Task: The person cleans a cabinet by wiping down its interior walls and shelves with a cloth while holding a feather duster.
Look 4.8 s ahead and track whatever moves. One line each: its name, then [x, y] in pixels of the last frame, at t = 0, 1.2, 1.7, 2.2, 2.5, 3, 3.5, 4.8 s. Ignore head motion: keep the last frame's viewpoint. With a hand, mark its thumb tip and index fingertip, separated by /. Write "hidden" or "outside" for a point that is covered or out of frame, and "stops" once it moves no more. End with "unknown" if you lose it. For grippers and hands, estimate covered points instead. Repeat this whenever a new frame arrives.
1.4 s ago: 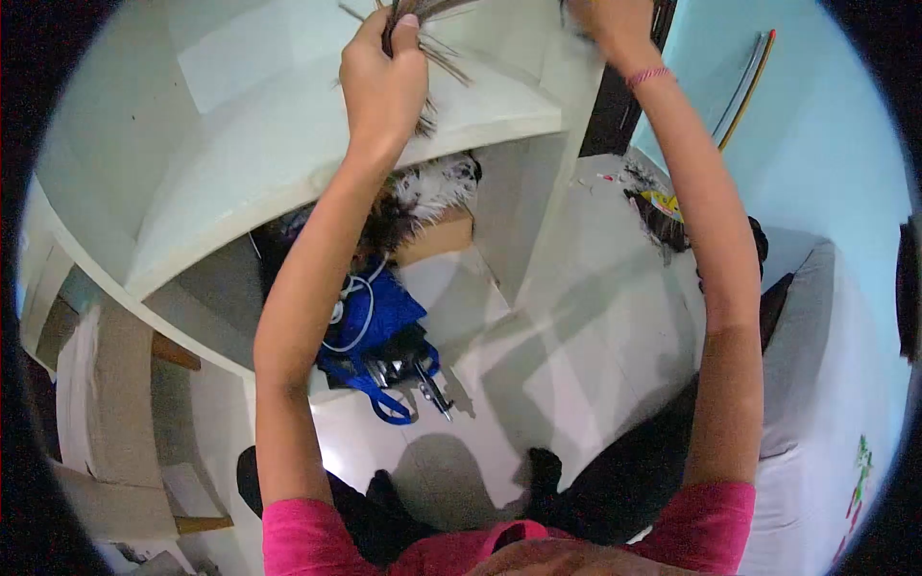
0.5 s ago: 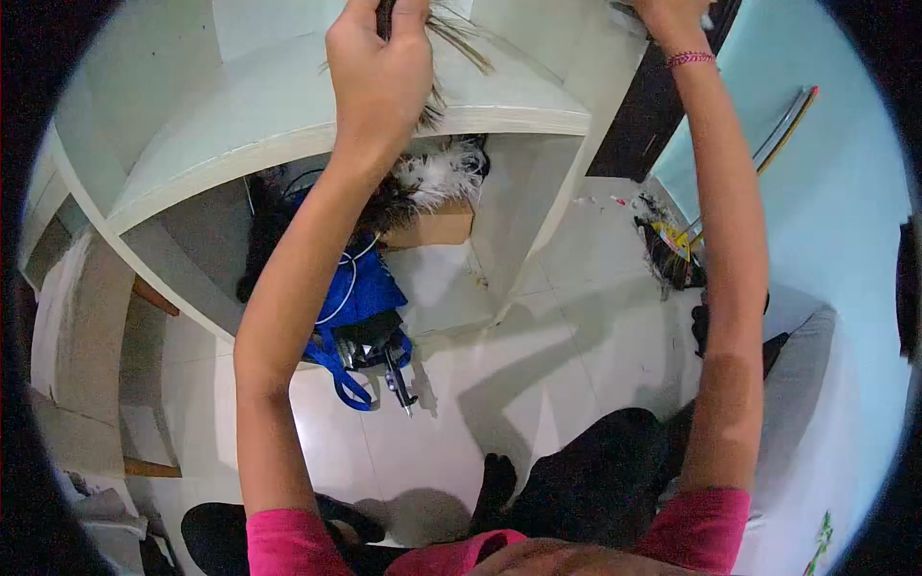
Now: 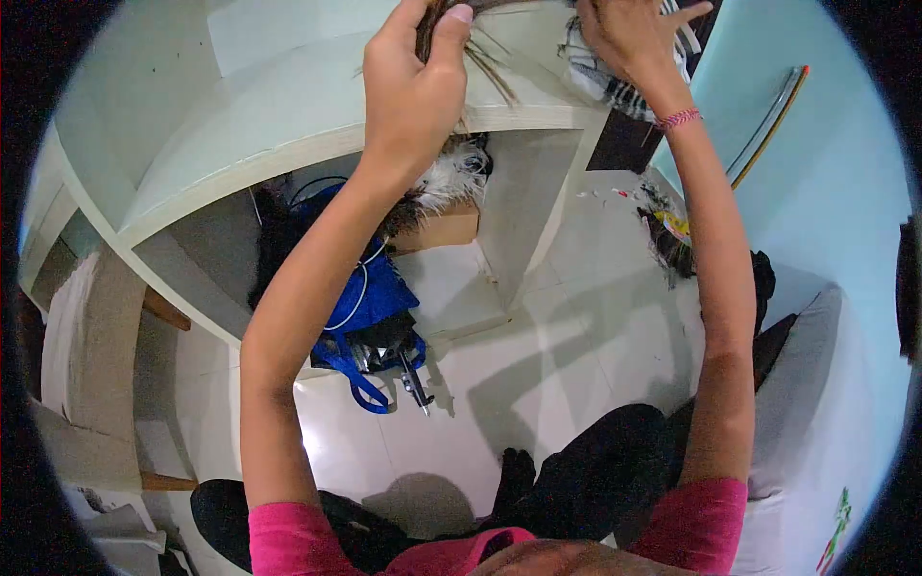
small brown bristle duster: [449, 14] [359, 46] [303, 116] [282, 107] [251, 116] [109, 175] [79, 195] hidden
grey and white plaid cloth: [612, 69] [681, 16] [608, 109] [543, 124] [507, 113] [335, 145] [307, 151] [112, 250]
left hand: [468, 4]/outside [361, 61]/[365, 44] [289, 143]/[293, 117] [271, 136]/[279, 106] [244, 152]/[247, 119] [108, 187]/[115, 171] [78, 212]/[83, 188] unknown
right hand: [590, 6]/outside [602, 6]/outside [566, 98]/[577, 69] [483, 81]/[513, 76] [444, 111]/[469, 84] [266, 130]/[296, 90] [256, 133]/[304, 95] [88, 263]/[109, 185]

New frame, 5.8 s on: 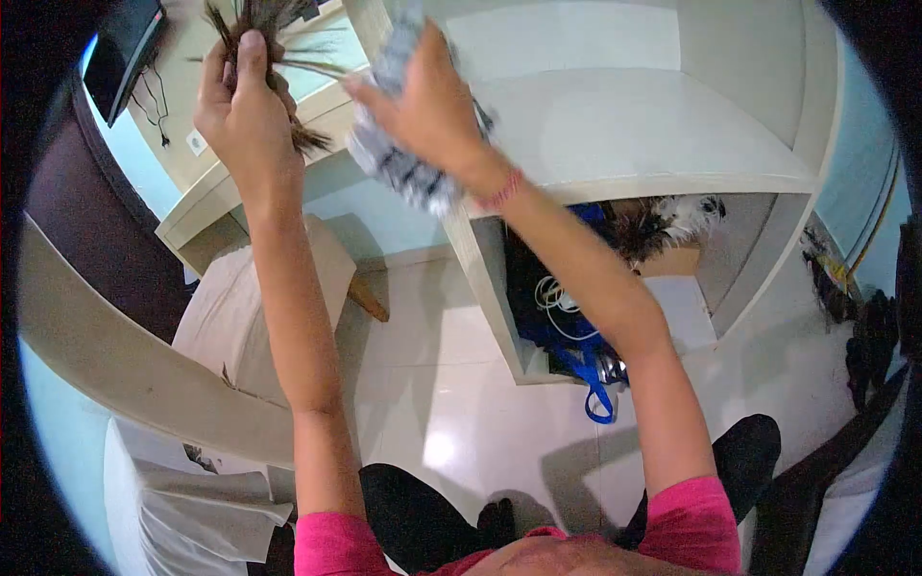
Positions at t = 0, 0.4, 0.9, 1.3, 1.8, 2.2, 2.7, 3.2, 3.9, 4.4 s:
small brown bristle duster: [259, 22] outside outside [219, 15] [256, 54] outside hidden hidden hidden hidden
grey and white plaid cloth: [403, 127] [417, 129] [373, 34] [399, 65] [433, 111] [429, 139] [430, 90] [404, 29] outside outside
left hand: [251, 36]/[258, 37] [223, 7]/[230, 7] outside unknown
right hand: [352, 96]/[426, 20] [366, 107]/[425, 36] outside unknown

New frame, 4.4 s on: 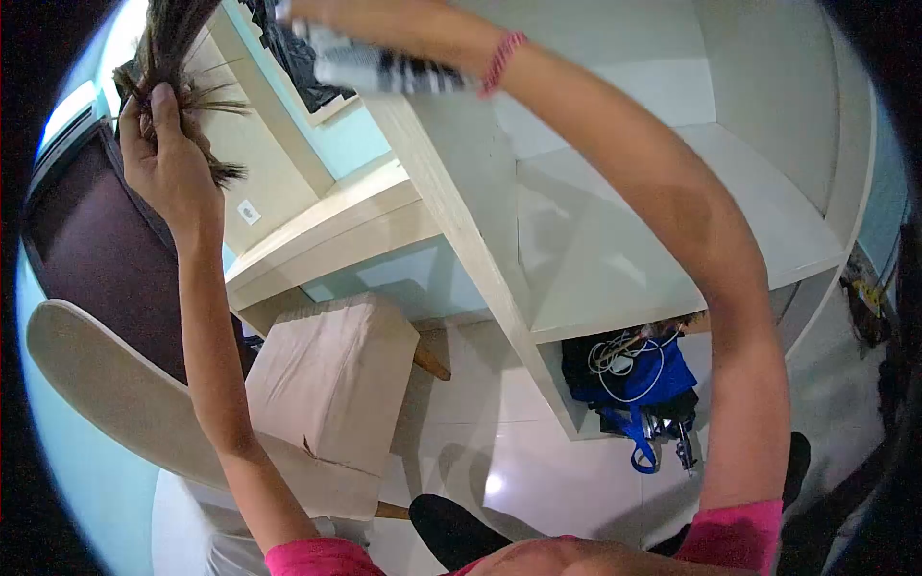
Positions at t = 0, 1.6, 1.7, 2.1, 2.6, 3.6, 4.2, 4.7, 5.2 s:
small brown bristle duster: [164, 65] [148, 104] [151, 110] [196, 119] [246, 186] [346, 296] [411, 380] [464, 372] [516, 351]
grey and white plaid cloth: [377, 58] [389, 93] [396, 115] [444, 25] [468, 124] [500, 277] [538, 364] [558, 347] [660, 319]
left hand: [162, 89]/[168, 80] [152, 111]/[157, 105] [153, 119]/[158, 113] [158, 114]/[164, 102] unknown
right hand: [305, 20]/outside [296, 33]/outside [324, 69]/outside [292, 27]/outside unknown

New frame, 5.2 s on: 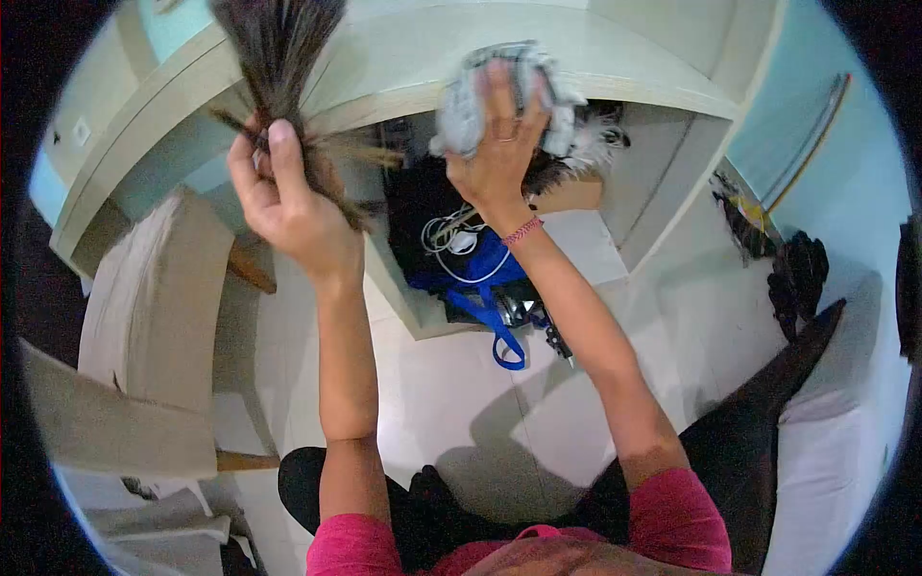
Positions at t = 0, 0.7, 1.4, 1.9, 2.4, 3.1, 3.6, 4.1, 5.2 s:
small brown bristle duster: [278, 98] [598, 107] [685, 149] [684, 162] [672, 152] [673, 166] [676, 185] [661, 190] [653, 204]
grey and white plaid cloth: [504, 101] [715, 153] [749, 163] [729, 162] [720, 158] [701, 176] [718, 172] [714, 171] [689, 194]
left hand: [276, 125]/[272, 114] [596, 124]/[582, 112] [687, 159]/[670, 142] [683, 175]/[670, 158] [667, 161]/[658, 149] [673, 174]/[663, 161] [677, 189]/[665, 173] [660, 197]/[650, 185] [654, 210]/[644, 198]
right hand: [462, 130]/[499, 70] [688, 155]/[715, 126] [726, 155]/[756, 142] [703, 149]/[709, 124] [683, 154]/[690, 133] [667, 190]/[680, 163] [687, 174]/[700, 146] [682, 172]/[698, 147] [659, 205]/[663, 183]

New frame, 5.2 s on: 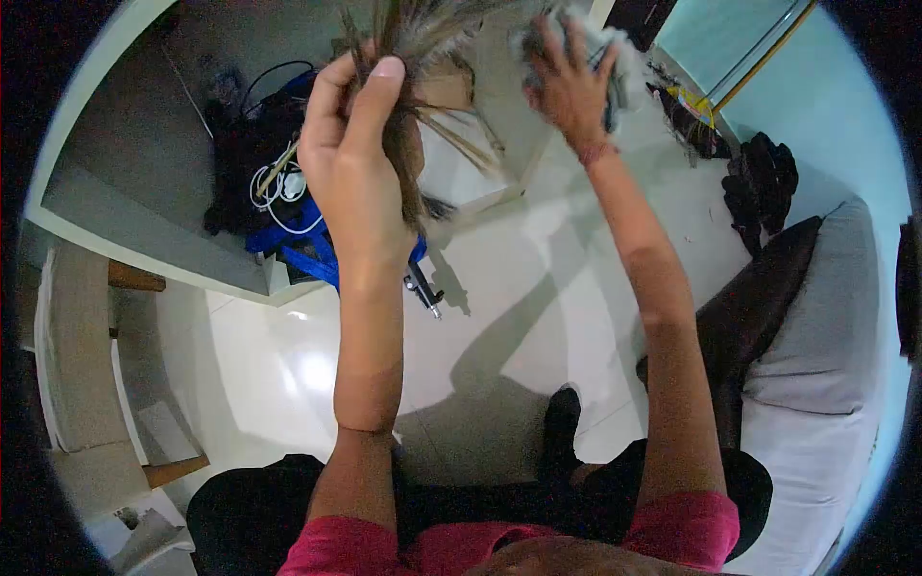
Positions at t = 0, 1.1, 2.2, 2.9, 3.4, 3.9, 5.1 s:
small brown bristle duster: [401, 55] [447, 76] [407, 70] [413, 73] [460, 85] [408, 98] [380, 126]
grey and white plaid cloth: [579, 60] [574, 66] [555, 96] [527, 166] [517, 195] [502, 186] [467, 161]
left hand: [392, 63]/[386, 51] [436, 91]/[432, 85] [392, 86]/[389, 82] [391, 89]/[394, 85] [434, 93]/[440, 95] [389, 119]/[377, 102] [369, 145]/[379, 153]
right hand: [533, 82]/[532, 50] [532, 103]/[534, 62] [517, 114]/[510, 95] [511, 154]/[511, 131] [498, 206]/[511, 169] [479, 191]/[480, 164] [438, 172]/[448, 147]

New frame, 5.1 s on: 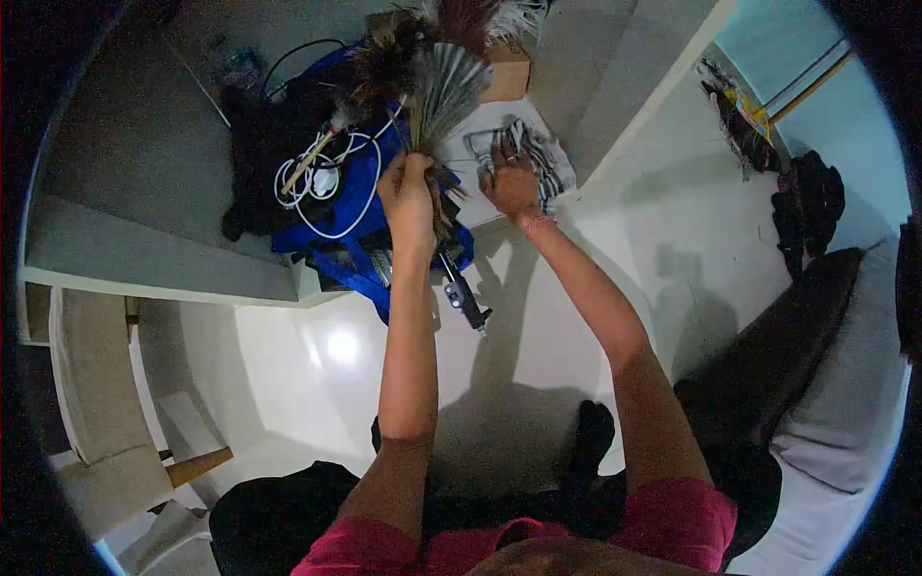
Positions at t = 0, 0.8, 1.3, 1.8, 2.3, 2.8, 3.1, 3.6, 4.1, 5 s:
small brown bristle duster: [429, 130] [412, 137] [408, 139] [424, 137] [471, 142] [467, 145] [465, 148] [469, 150] [482, 153] [482, 150]
grey and white plaid cloth: [521, 161] [496, 140] [497, 163] [525, 187] [553, 199] [575, 210] [566, 207] [585, 213] [634, 142] [623, 93]
left hand: [417, 152]/[428, 162] [403, 165]/[411, 164] [399, 170]/[408, 169] [414, 166]/[427, 176] [461, 171]/[476, 179] [457, 174]/[471, 181] [454, 176]/[468, 182] [459, 175]/[473, 182] [471, 181]/[482, 189] [475, 177]/[488, 178]
right hand: [489, 172]/[501, 144] [461, 142]/[475, 112] [464, 174]/[476, 142] [489, 209]/[489, 174] [515, 204]/[538, 177] [567, 190]/[590, 195] [549, 199]/[568, 203] [593, 210]/[588, 208] [623, 138]/[639, 133] [598, 123]/[593, 93]

